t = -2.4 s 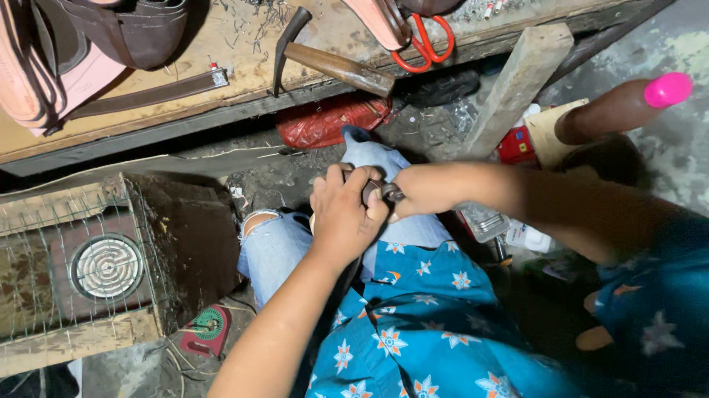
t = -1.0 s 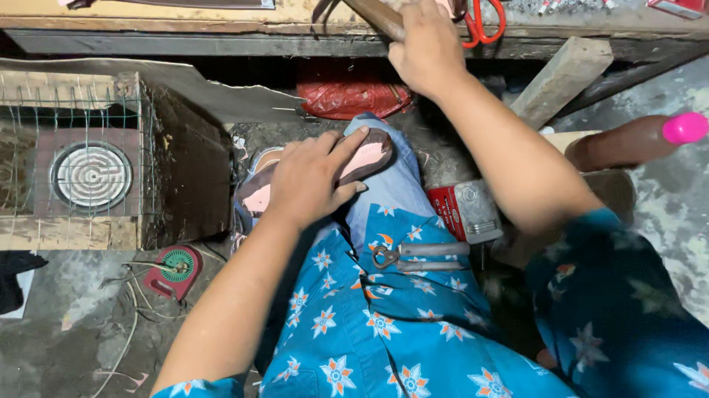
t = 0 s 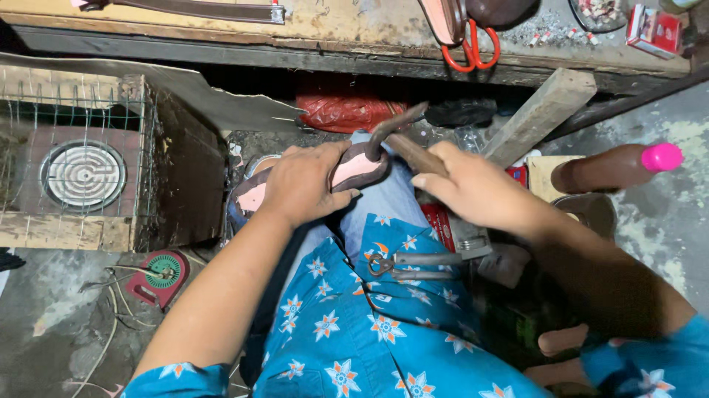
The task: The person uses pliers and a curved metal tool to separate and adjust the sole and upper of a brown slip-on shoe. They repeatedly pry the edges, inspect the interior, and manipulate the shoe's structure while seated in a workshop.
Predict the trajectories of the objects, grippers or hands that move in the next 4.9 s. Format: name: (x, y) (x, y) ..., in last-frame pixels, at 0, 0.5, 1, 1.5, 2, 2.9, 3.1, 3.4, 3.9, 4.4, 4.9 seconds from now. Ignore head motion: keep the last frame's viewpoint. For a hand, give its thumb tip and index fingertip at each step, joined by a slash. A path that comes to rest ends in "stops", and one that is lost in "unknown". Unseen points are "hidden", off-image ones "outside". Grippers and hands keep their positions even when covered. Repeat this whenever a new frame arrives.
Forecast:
brown slip-on shoe on wooden last: (316, 180) (315, 181) (312, 181) (309, 180) (302, 185) (253, 204) (242, 231) (217, 190) (272, 179) (259, 192) (221, 191)
curved-head hammer with wooden handle: (414, 154) (467, 160) (408, 179) (416, 190) (432, 164) (314, 182) (298, 209) (269, 147) (403, 162) (391, 162) (356, 146)
left hand: (354, 198)/(348, 145) (355, 199)/(348, 150) (352, 201)/(343, 148) (348, 200)/(341, 148) (373, 189)/(353, 142) (201, 191)/(243, 177) (191, 209)/(225, 201) (232, 193)/(206, 165) (306, 184)/(257, 149) (296, 195)/(241, 163) (233, 195)/(200, 156)
right hand: (425, 182)/(436, 163) (448, 200)/(448, 191) (405, 199)/(423, 182) (418, 209)/(433, 194) (427, 187)/(444, 145) (286, 219)/(278, 175) (266, 241)/(256, 199) (264, 187)/(250, 158) (374, 190)/(355, 135) (372, 183)/(355, 141) (368, 172)/(352, 135)

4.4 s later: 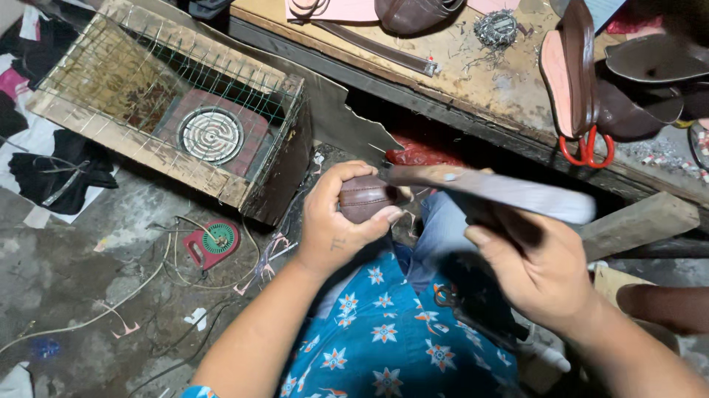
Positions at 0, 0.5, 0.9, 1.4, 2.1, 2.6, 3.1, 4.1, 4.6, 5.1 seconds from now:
brown slip-on shoe on wooden last: (368, 199) (343, 187) (354, 231) (373, 196) (388, 211) (382, 190) (381, 194) (396, 200) (405, 201) (405, 205)
curved-head hammer with wooden handle: (504, 216) (470, 192) (416, 200) (427, 183) (406, 218) (447, 211) (412, 216) (497, 231) (474, 234) (463, 196)
left hand: (397, 213)/(365, 170) (355, 193)/(336, 153) (328, 154)/(346, 168) (314, 146)/(345, 149) (339, 154)/(348, 165) (353, 163)/(349, 168) (348, 171)/(342, 174) (362, 194)/(353, 180) (388, 202)/(369, 191) (385, 209)/(379, 192)
right hand: (474, 227)/(472, 187) (471, 217)/(465, 182) (432, 218)/(428, 174) (423, 225)/(423, 182) (411, 247)/(421, 230) (449, 243)/(456, 203) (429, 250)/(432, 211) (491, 262)/(505, 223) (472, 257)/(485, 223) (461, 221)/(472, 181)

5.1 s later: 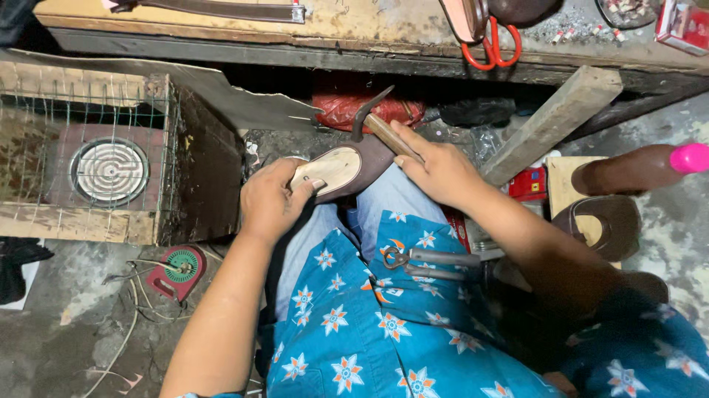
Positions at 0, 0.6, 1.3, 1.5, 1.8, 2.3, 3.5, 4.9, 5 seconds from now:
brown slip-on shoe on wooden last: (338, 170) (339, 169) (341, 192) (342, 194) (340, 190) (339, 165) (329, 160) (345, 176) (350, 173)
curved-head hammer with wooden handle: (392, 139) (423, 161) (398, 172) (396, 172) (396, 175) (413, 191) (422, 179) (444, 162) (458, 166)
left hand: (318, 182)/(306, 167) (318, 182)/(301, 172) (327, 225)/(321, 204) (327, 227)/(320, 203) (327, 221)/(320, 199) (323, 158)/(297, 162) (318, 132)/(293, 149) (332, 220)/(322, 160) (333, 221)/(323, 160)
right hand: (399, 165)/(396, 121) (430, 183)/(435, 147) (415, 202)/(411, 161) (406, 203)/(403, 162) (410, 199)/(410, 165) (420, 216)/(418, 182) (418, 197)/(423, 168) (448, 189)/(453, 152) (462, 182)/(463, 152)

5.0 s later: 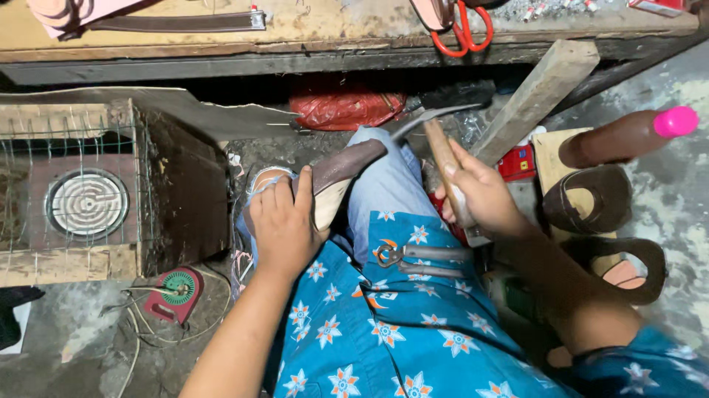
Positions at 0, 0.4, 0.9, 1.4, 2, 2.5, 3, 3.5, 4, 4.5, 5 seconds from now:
brown slip-on shoe on wooden last: (335, 177) (332, 181) (323, 183) (329, 181) (332, 181) (307, 159) (328, 221) (281, 177) (282, 168) (296, 160) (294, 175)
curved-head hammer with wooden handle: (443, 157) (438, 168) (439, 157) (418, 109) (371, 20) (380, 28) stops
left hand: (324, 227)/(305, 167) (332, 232)/(305, 171) (303, 224)/(259, 192) (304, 224)/(267, 184) (309, 225)/(273, 185) (278, 170)/(256, 132) (288, 188)/(337, 181) (248, 188)/(290, 166) (232, 176)/(281, 148) (261, 173)/(294, 141) (254, 180)/(303, 154)
right hand: (449, 172)/(447, 141) (447, 181)/(439, 150) (442, 182)/(436, 153) (423, 138)/(425, 87) (383, 54)/(382, 13) (358, 187)/(367, 153) (359, 192)/(342, 160) (442, 241)/(442, 229) (450, 223)/(453, 198) (370, 237)/(348, 176) (356, 233)/(332, 178)

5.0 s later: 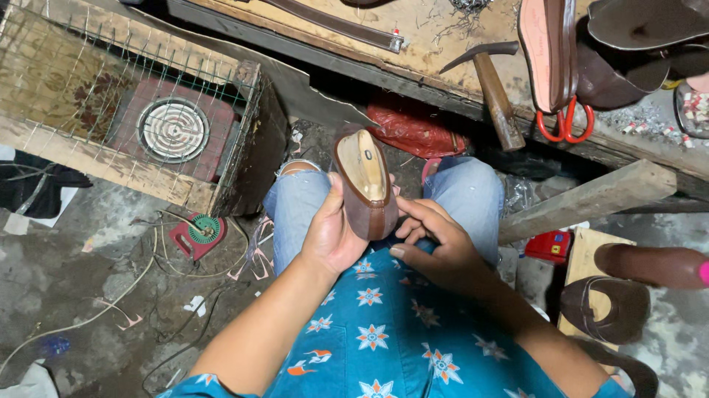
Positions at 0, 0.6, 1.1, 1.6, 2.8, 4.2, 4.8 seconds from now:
brown slip-on shoe on wooden last: (363, 182) (361, 186) (358, 178) (277, 157) (322, 178) (291, 170) (280, 168)
metal pincer pliers: hidden hidden hidden (463, 270) (368, 228) (451, 46) (455, 53)
left hand: (330, 174)/(377, 167) (328, 175)/(372, 172) (333, 188)/(328, 140) (294, 170)/(268, 137) (330, 200)/(323, 150) (298, 176)/(284, 142) (287, 173)/(255, 126)
right hand: (396, 254)/(397, 200) (394, 252)/(400, 199) (431, 217)/(398, 183) (465, 283)/(480, 257) (368, 212)/(342, 222) (446, 56)/(466, 8) (406, 91)/(418, 52)

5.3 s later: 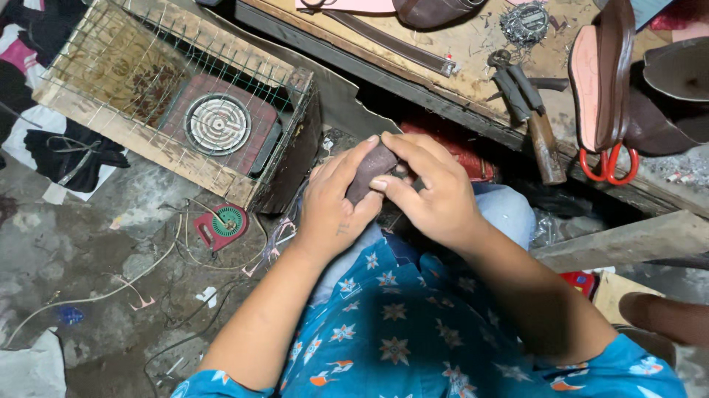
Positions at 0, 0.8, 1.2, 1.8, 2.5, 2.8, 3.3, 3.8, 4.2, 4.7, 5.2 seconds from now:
brown slip-on shoe on wooden last: (371, 171) (357, 195) (358, 194) (359, 175) (377, 197) (376, 199) (388, 198) (402, 205) (405, 206) (403, 209) (399, 208)
curved-head hammer with wooden handle: (543, 135) (543, 135) (536, 111) (568, 101) (505, 212) (491, 210) (488, 219) (554, 280) (539, 267) (538, 255) (525, 249)
left hand: (377, 193)/(372, 139) (373, 213)/(374, 156) (375, 221)/(383, 166) (380, 190)/(378, 157) (399, 208)/(395, 175) (399, 212)/(394, 175) (413, 215)/(411, 177) (478, 250)/(469, 227) (466, 249)/(464, 221) (473, 249)/(466, 223) (461, 243)/(461, 219)
right hand: (380, 184)/(386, 140) (378, 215)/(367, 172) (493, 150)/(515, 120) (559, 133)/(592, 106) (491, 233)/(482, 202) (472, 231)/(467, 190) (471, 246)/(466, 207) (516, 271)/(518, 254) (488, 258)/(494, 252) (486, 252)/(490, 249) (472, 248)/(485, 246)

